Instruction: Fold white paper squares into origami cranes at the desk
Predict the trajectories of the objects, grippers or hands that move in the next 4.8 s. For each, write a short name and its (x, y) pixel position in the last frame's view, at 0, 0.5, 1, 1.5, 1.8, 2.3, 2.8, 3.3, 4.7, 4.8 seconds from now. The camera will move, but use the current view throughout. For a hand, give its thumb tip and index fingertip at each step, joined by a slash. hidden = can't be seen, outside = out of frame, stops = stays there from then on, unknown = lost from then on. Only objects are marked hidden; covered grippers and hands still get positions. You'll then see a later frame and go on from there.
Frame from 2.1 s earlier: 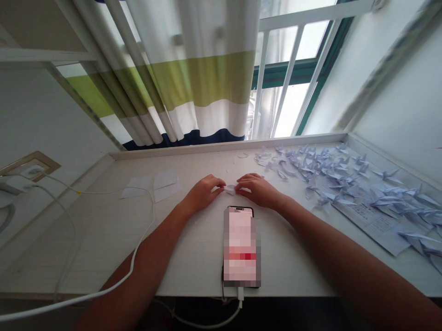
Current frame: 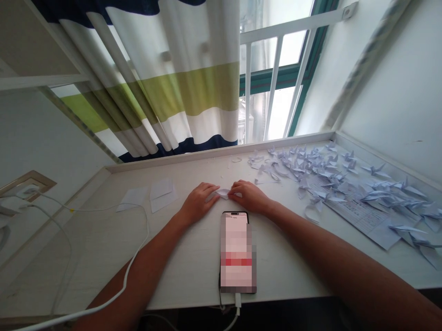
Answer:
left hand: (218, 195)/(221, 188) (219, 196)/(219, 199) (217, 196)/(223, 197) (222, 192)/(224, 189) (222, 190)/(221, 193) stops
right hand: (230, 195)/(227, 197) (230, 196)/(227, 197) (228, 193)/(224, 192) (229, 193)/(226, 191) (228, 194)/(225, 195) (227, 194)/(226, 195) (227, 193)/(227, 196) (229, 194)/(223, 191) stops

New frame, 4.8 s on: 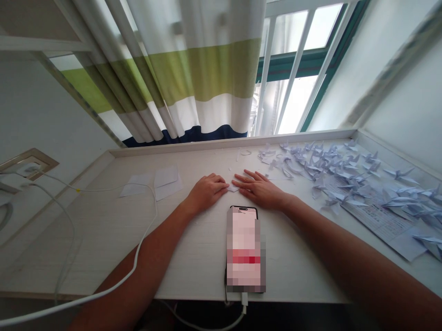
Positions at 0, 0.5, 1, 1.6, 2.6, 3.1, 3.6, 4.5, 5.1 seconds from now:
folded white origami paper: (232, 188) (231, 189) (230, 189) (232, 186) (231, 187) (234, 188) (238, 188) (239, 183) (236, 180)
left hand: (227, 189)/(230, 187) (226, 185)/(228, 186) (225, 185)/(227, 184) (230, 182)/(228, 181) (228, 185)/(229, 187) (227, 190)/(232, 192) (228, 189)/(233, 186) (241, 182)/(239, 186) (247, 184)/(242, 182)
right hand: (239, 191)/(230, 182) (237, 189)/(231, 184) (237, 188)/(231, 187) (237, 189)/(231, 185) (236, 187)/(232, 187) (238, 186)/(232, 184) (240, 182)/(236, 178) (239, 180)/(238, 184) (239, 176)/(240, 180)

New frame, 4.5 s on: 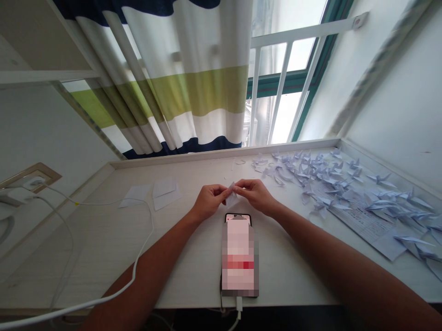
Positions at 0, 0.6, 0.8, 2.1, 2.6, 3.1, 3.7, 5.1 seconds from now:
left hand: (234, 190)/(233, 194) (239, 191)/(236, 190) (237, 190)/(235, 189) (240, 197)/(235, 190) (239, 194)/(238, 194) (241, 196)/(237, 197) (236, 191)/(234, 196) (235, 189)/(234, 188)

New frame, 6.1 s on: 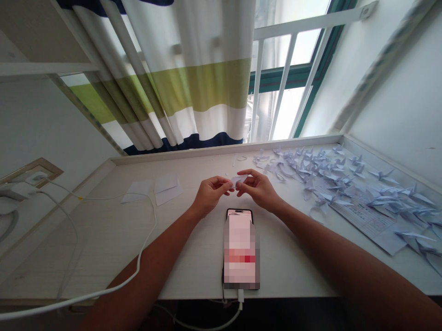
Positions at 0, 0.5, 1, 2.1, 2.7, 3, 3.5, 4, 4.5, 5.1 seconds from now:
right hand: (235, 184)/(236, 176) (236, 183)/(237, 171) (231, 187)/(235, 187) (234, 182)/(235, 183) (234, 185)/(233, 186) (234, 185)/(240, 181) (234, 186)/(236, 179) (233, 180)/(240, 179) (235, 179)/(237, 181) (236, 179)/(233, 185)

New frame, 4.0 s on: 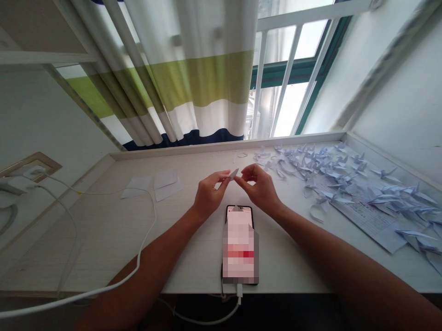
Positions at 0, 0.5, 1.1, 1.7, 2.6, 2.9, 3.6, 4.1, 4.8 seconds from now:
folded white origami paper: (233, 176) (236, 179) (234, 188) (233, 186) (235, 188) (236, 190) (239, 193) (238, 190) (240, 182)
left hand: (232, 179)/(233, 177) (235, 181)/(234, 175) (237, 180)/(232, 185) (240, 183)/(240, 185) (243, 188)/(242, 191) (243, 188)/(243, 192) (245, 193)/(243, 198) (246, 191)/(244, 194) (244, 185)/(243, 184)
right hand: (234, 176)/(241, 176) (236, 176)/(238, 178) (237, 176)/(233, 182) (238, 176)/(235, 184) (237, 178)/(237, 185) (238, 177)/(241, 184) (245, 168)/(245, 177) (238, 174)/(245, 185) (247, 166)/(249, 178)

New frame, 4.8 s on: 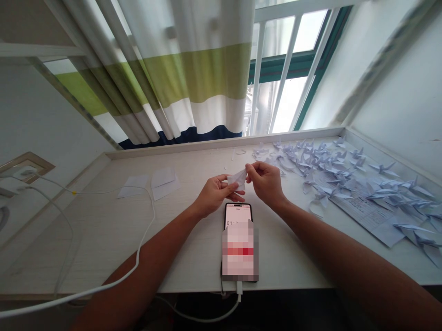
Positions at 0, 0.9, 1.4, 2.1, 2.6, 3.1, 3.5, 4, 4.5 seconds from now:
folded white origami paper: (238, 179) (238, 176) (235, 178) (233, 173) (232, 177) stops
left hand: (242, 183)/(241, 181) (239, 179)/(234, 175) (238, 180)/(230, 170) (232, 174)/(234, 173) (235, 176)/(237, 177) (232, 175)/(233, 178) (233, 179)/(236, 178) (233, 179)/(233, 175) (235, 178)/(236, 179)
right hand: (246, 163)/(247, 175) (239, 169)/(243, 177) (238, 171)/(242, 179) (241, 166)/(245, 159) (236, 172)/(237, 176) (231, 187)/(226, 186) (236, 182)/(232, 184) (233, 182)/(233, 183) (237, 180)/(232, 181)

